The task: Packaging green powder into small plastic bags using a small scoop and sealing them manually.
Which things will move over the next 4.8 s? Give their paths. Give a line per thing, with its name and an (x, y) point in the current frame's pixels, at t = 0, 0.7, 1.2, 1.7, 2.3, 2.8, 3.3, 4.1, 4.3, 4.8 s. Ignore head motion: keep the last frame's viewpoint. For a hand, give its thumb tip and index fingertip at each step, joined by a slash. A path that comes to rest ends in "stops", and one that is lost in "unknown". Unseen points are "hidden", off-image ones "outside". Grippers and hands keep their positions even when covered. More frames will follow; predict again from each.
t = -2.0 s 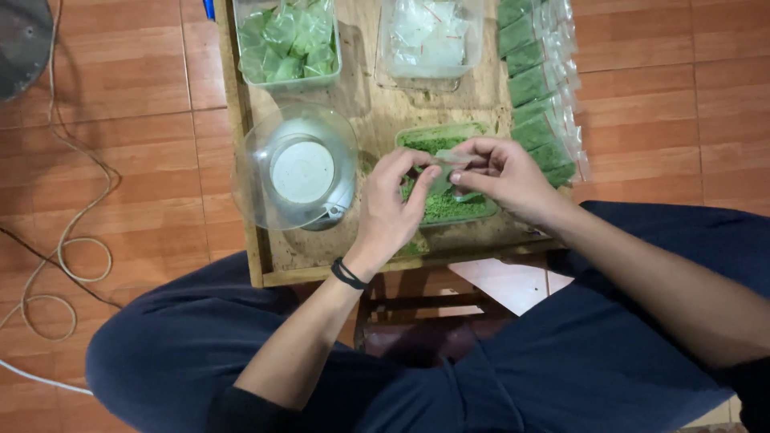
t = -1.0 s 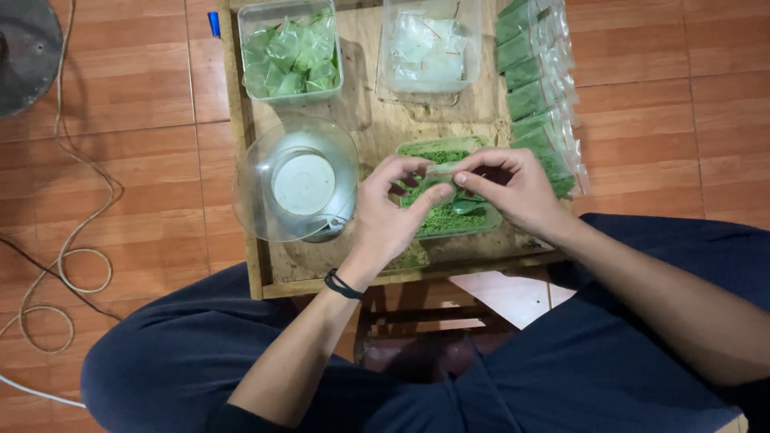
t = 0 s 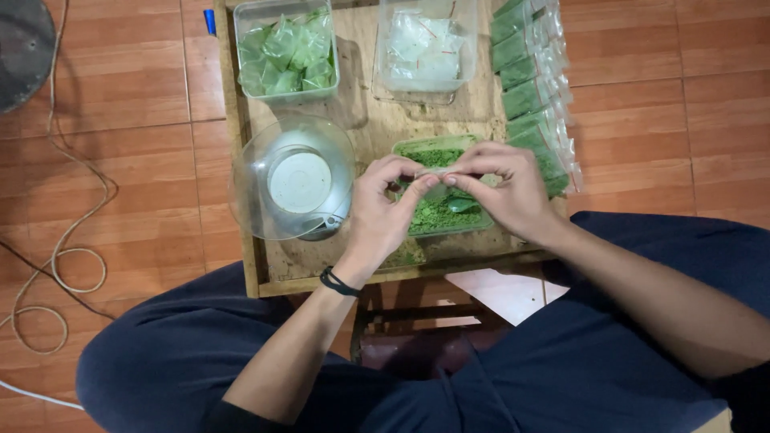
small zip bag of green powder: (438, 182) (437, 184) (444, 168) (445, 167) (442, 165) (445, 165) (441, 172) stops
left hand: (436, 178)/(433, 177) (436, 188)/(433, 186) (451, 187)/(436, 185) (451, 194)/(434, 188) (447, 193)/(428, 191) (444, 184)/(434, 180) (446, 187)/(432, 183) (436, 175)/(433, 172) (430, 170)/(432, 166) (424, 167)/(423, 158)
right hand: (449, 179)/(442, 174) (446, 182)/(441, 176) (449, 182)/(451, 148) (450, 183)/(455, 144) (449, 184)/(454, 138) (450, 180)/(454, 165) stops

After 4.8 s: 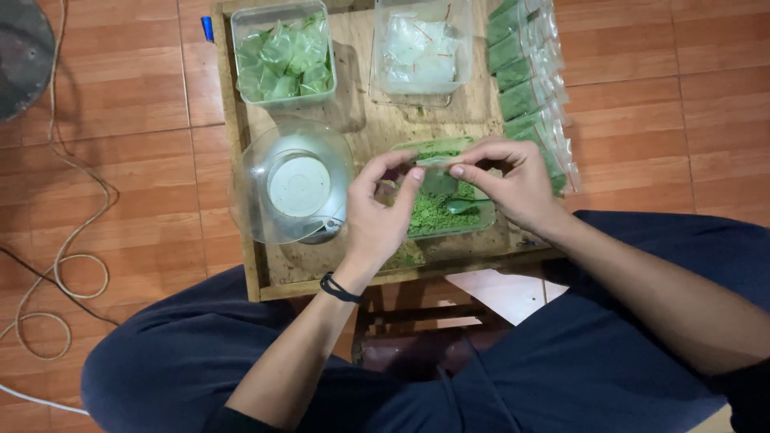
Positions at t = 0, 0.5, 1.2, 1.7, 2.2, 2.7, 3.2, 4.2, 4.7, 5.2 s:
small zip bag of green powder: (438, 177) (439, 179) (435, 180) (438, 171) (445, 171) (467, 160) (511, 66) hidden hidden hidden
left hand: (420, 171)/(419, 162) (431, 178)/(430, 171) (436, 184)/(430, 179) (440, 187)/(425, 184) (446, 187)/(432, 172) (421, 177)/(427, 170) (419, 242)/(427, 236) (419, 245)/(426, 238) stops
right hand: (448, 173)/(448, 165) (443, 179)/(442, 173) (445, 178)/(444, 165) (446, 183)/(446, 152) (441, 181)/(439, 166) (473, 148)/(474, 142) (525, 63)/(517, 60) (407, 47)/(426, 32) (415, 56)/(409, 19) (428, 26)/(430, 38)

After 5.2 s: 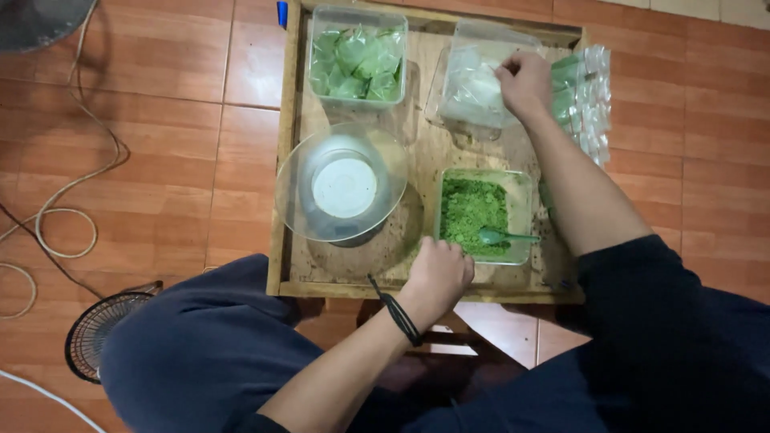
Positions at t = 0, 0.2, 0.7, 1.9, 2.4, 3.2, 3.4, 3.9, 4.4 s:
small clear zip bag: (496, 84) (500, 81) (495, 85) (531, 235) (551, 228) (531, 240) (537, 234) (516, 231) (503, 230)
left hand: (458, 275)/(461, 267) (457, 277)/(464, 265) (457, 288)/(464, 266) (535, 259)/(509, 260) (542, 252)/(546, 223) (529, 245)/(531, 246) (534, 248)/(531, 249) (537, 241)/(522, 212) (508, 240)/(508, 210)
right hand: (501, 69)/(501, 80) (515, 61)/(513, 67) (505, 69)/(506, 74) (545, 242)/(533, 201) (526, 228)/(536, 222) (511, 246)/(510, 221) (512, 251)/(504, 219) (506, 253)/(500, 217) (518, 235)/(517, 220)

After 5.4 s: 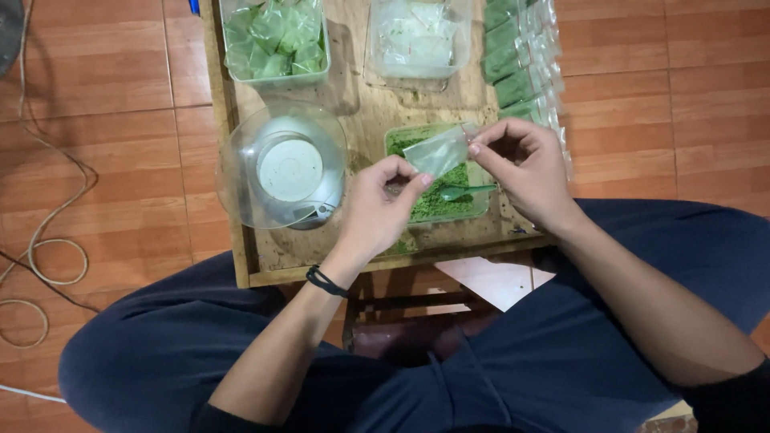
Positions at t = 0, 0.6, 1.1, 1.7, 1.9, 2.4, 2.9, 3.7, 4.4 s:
small clear zip bag: (438, 154) (427, 209) (401, 179) (393, 181) (396, 178) (401, 183) (400, 180) (406, 187) (425, 196)
green plastic scoop: (463, 191) (463, 191) (449, 193) (437, 146) (437, 143) (440, 164) (436, 166) (443, 168) (480, 161)
left hand: (427, 177)/(420, 182) (441, 177)/(461, 189) (402, 152)/(415, 159) (395, 150)/(413, 161) (398, 146)/(415, 158) (402, 151)/(416, 163) (406, 152)/(409, 168) (423, 168)/(414, 171) (444, 207)/(426, 172)
right hand: (468, 149)/(474, 146) (452, 196)/(449, 195) (467, 195)/(471, 184) (458, 156)/(464, 155) (460, 151)/(468, 152) (461, 161)/(464, 167) (453, 166)/(447, 168) (455, 170)/(453, 171) (481, 159)/(486, 160)

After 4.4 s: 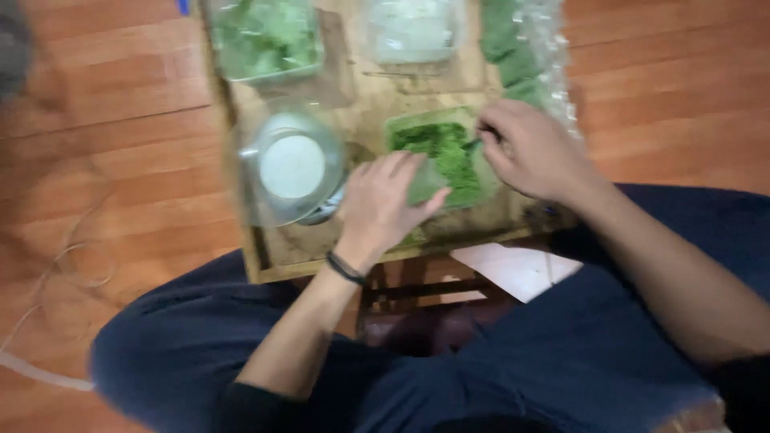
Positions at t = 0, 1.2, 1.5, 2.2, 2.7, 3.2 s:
small clear zip bag: (425, 182) (412, 159) (416, 156) (414, 167) (417, 166) (427, 176)
green plastic scoop: (475, 143) (471, 143) (457, 168) (445, 179) (480, 128) (469, 142)
left hand: (444, 193)/(424, 157) (428, 162)/(409, 144) (417, 150)/(410, 132) (429, 158)/(418, 141) (439, 175)/(422, 145) (454, 184)/(438, 155)
right hand: (482, 141)/(487, 141) (480, 130)/(477, 123) (461, 163)/(460, 159) (443, 174)/(444, 173) (486, 124)/(482, 122) (471, 145)/(467, 139)

